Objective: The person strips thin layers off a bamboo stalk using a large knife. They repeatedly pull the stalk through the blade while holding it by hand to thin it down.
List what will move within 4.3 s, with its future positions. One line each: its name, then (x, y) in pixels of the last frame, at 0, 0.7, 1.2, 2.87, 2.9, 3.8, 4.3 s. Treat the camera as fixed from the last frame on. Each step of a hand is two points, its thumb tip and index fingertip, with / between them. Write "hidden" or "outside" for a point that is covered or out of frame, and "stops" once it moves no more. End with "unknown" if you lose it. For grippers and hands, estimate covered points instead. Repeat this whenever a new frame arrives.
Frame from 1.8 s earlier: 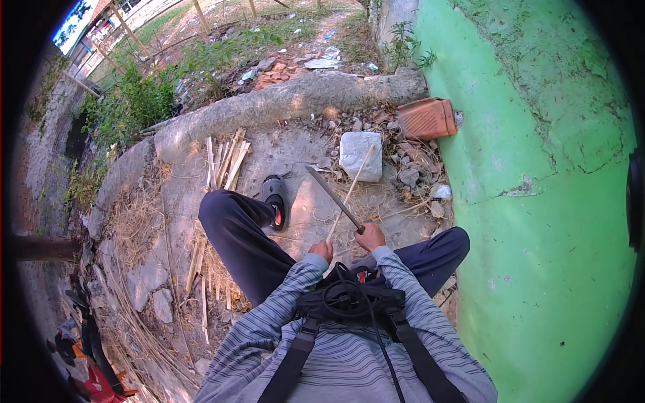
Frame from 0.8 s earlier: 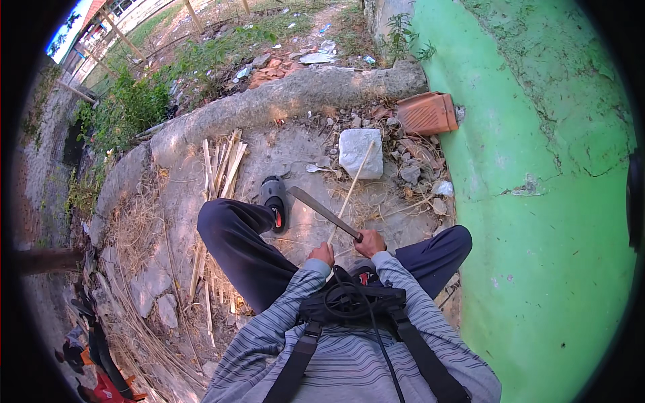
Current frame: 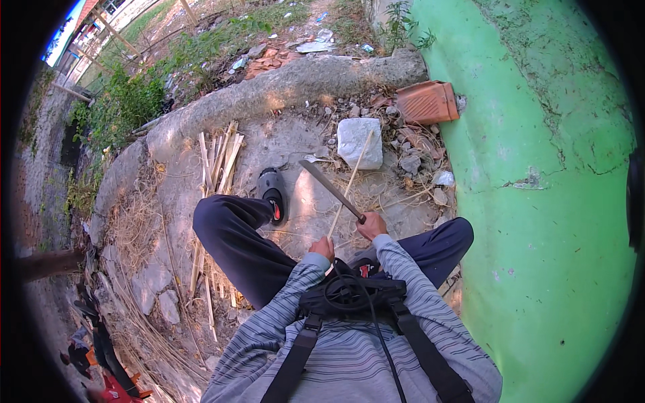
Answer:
large knife: (334, 190) (328, 198) (322, 207) (334, 196) (334, 198) (364, 187) (355, 189)
thin bamboo strip: (346, 196) (345, 189) (343, 192) (338, 200) (335, 204) (338, 197) (343, 174)
left hand: (331, 240)/(326, 243) (330, 237)/(326, 241) (328, 237)/(324, 241) (317, 252)/(310, 253) (317, 251)/(310, 252) (324, 245)/(309, 241) (339, 208)/(332, 208)
right hand: (357, 222)/(361, 222) (361, 221)/(363, 219) (358, 224)/(360, 222) (366, 218)/(369, 216) (367, 217)/(370, 215) (377, 220)/(381, 220) (373, 221)/(378, 219)

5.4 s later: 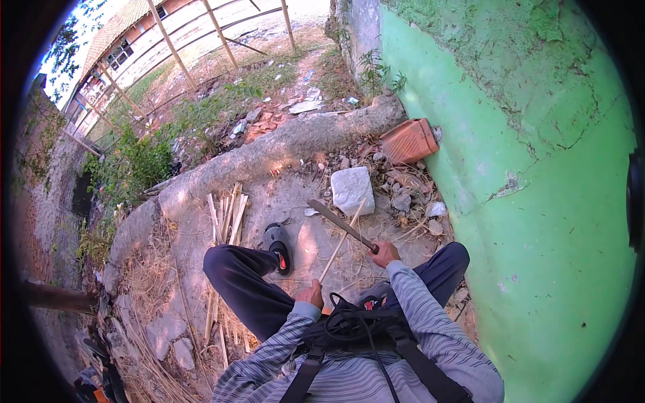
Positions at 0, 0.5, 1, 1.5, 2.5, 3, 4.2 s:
large knife: (343, 225) (385, 227) (380, 229) (386, 227) (371, 224) (373, 222) (386, 202)
thin bamboo strip: (340, 245) (285, 259) (155, 101) (265, 227) (290, 258) (305, 265) (170, 214)
left hand: (318, 290)/(314, 287) (280, 270)/(276, 266) (178, 102)/(185, 101) (267, 217)/(268, 209) (333, 289)/(331, 275) (291, 309)/(273, 287) (175, 213)/(183, 207)
right hand: (372, 248)/(375, 245) (393, 244)/(399, 246) (390, 254)/(399, 253) (392, 252)/(399, 250) (382, 249)/(389, 251) (381, 250)/(387, 251) (386, 235)/(391, 239)

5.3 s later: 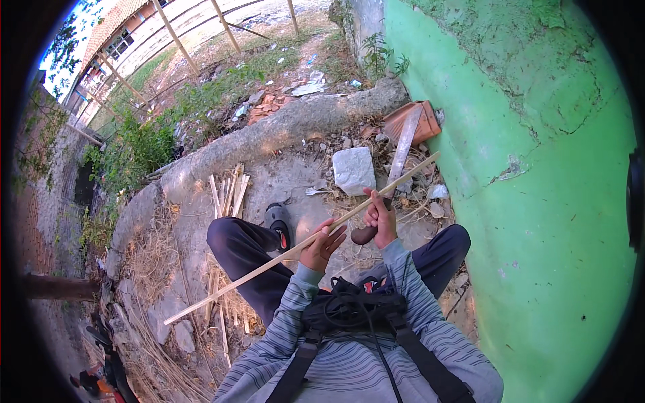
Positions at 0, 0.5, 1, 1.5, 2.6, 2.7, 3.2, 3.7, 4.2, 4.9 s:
large knife: (398, 165) (405, 169) (400, 190) (342, 216) (337, 211) (331, 220) (348, 200) (353, 201) (347, 213) (354, 216)
thin bamboo strip: (307, 242) (321, 243) (319, 234) (337, 216) (335, 222) (335, 223) (340, 217) stops
left hand: (322, 227)/(330, 218) (302, 245)/(301, 240) (319, 242)/(314, 248) (325, 245)/(319, 249) stops
right hand: (376, 193)/(367, 196) (387, 189)/(378, 193) (387, 215)/(383, 221) (358, 247)/(366, 247) (360, 237)/(363, 236) (359, 238)/(363, 237) (366, 229)/(370, 230) (370, 228)/(373, 227) (375, 230)/(377, 230) (382, 231)/(384, 230)

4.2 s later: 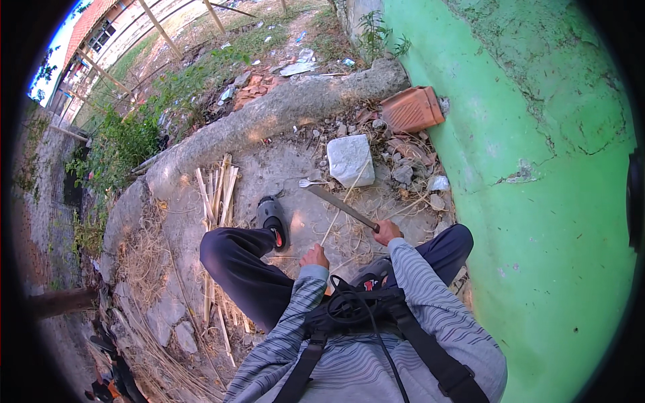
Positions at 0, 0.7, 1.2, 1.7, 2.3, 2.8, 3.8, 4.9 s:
large knife: (344, 208) (351, 211) (334, 205) (325, 187) (334, 176) (341, 188) (341, 201) (329, 220)
thin bamboo strip: (337, 215) (337, 213) (332, 230) (314, 243) (302, 263) (305, 264) (343, 214) (327, 232)
left hand: (322, 250)/(318, 250) (324, 249)/(319, 249) (314, 269)/(308, 270) (294, 292)/(287, 292) (281, 311)/(274, 313) (279, 313)/(273, 314) (326, 246)/(324, 253) (312, 285)/(307, 279)
right hand: (373, 226)/(375, 225) (381, 227)/(383, 225) (368, 225)/(371, 221) (359, 212)/(361, 207) (362, 207)/(364, 203) (366, 220)/(369, 216) (365, 232)/(369, 235) (352, 247)/(360, 246)

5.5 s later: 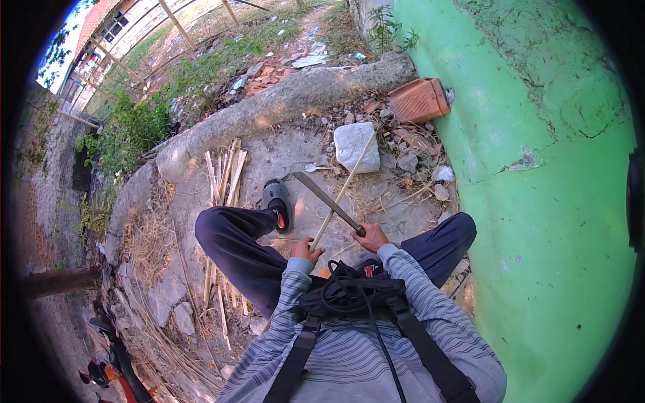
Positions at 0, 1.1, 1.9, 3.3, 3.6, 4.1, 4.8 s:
large knife: (331, 203) (312, 223) (323, 201) (351, 180) (329, 205) (345, 186) (329, 207)
thin bamboo strip: (337, 201) (349, 201) (342, 196) (346, 192) (344, 195) (345, 195) (345, 190)
left hand: (320, 246)/(313, 243) (333, 249)/(328, 257) (331, 252)/(320, 255) (333, 252)/(321, 254) (331, 254)/(321, 255) (332, 253)/(322, 255) (324, 237)/(323, 249)
right hand: (352, 233)/(358, 230) (346, 247)/(350, 244) (348, 233)/(352, 230) (367, 213)/(370, 213) (357, 229)/(362, 228) (364, 216)/(368, 216) (350, 237)/(358, 235)

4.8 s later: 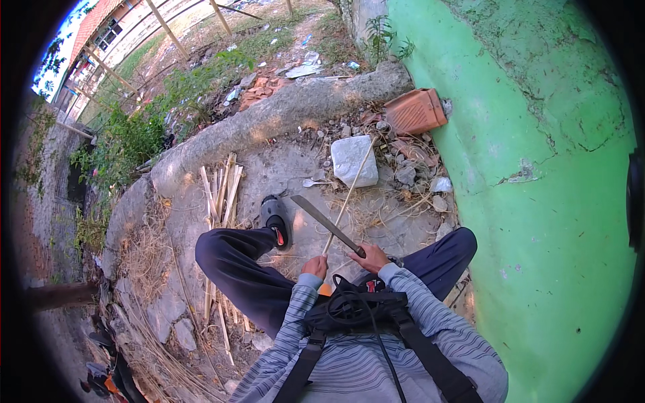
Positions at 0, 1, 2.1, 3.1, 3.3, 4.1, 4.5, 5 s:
large knife: (329, 225) (324, 212) (337, 193) (322, 223) (335, 204) (338, 201) (345, 195) (358, 178)
thin bamboo strip: (344, 207) (343, 204) (327, 226) (315, 234) stops
left hand: (324, 255)/(324, 266) (324, 255)/(320, 259) (307, 275)/(300, 279) (289, 286)/(284, 288) (289, 285)/(284, 287) (288, 287)/(285, 286) (289, 286)/(285, 286) (292, 283)/(286, 285)
right hand: (351, 254)/(358, 251) (348, 237)/(355, 238) (357, 219)/(362, 223) (353, 239)/(361, 242) (357, 227)/(364, 230) (358, 223)/(367, 228) (362, 216)/(370, 222) (371, 200)/(379, 210)

